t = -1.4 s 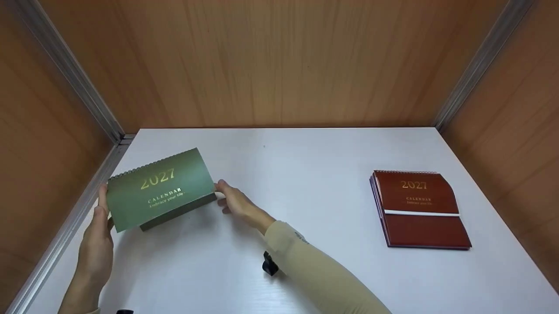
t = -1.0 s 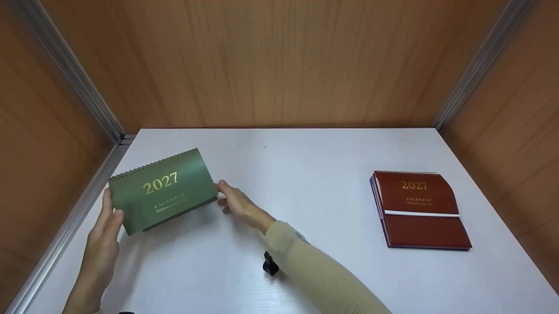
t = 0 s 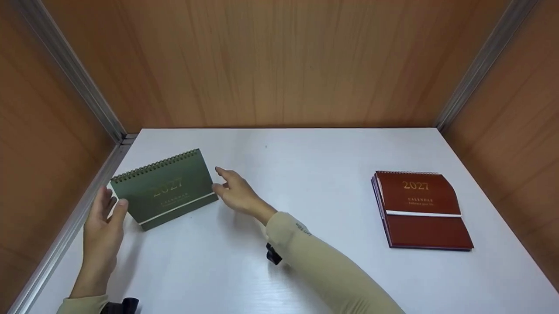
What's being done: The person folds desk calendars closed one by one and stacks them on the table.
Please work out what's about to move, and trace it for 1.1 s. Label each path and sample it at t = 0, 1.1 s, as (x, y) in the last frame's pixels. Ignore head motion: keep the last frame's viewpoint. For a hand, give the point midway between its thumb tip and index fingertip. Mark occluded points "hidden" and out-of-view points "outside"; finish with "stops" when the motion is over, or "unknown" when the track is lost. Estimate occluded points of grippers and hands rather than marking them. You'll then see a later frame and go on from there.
left hand: (108, 191) (120, 190)
right hand: (210, 175) (199, 163)

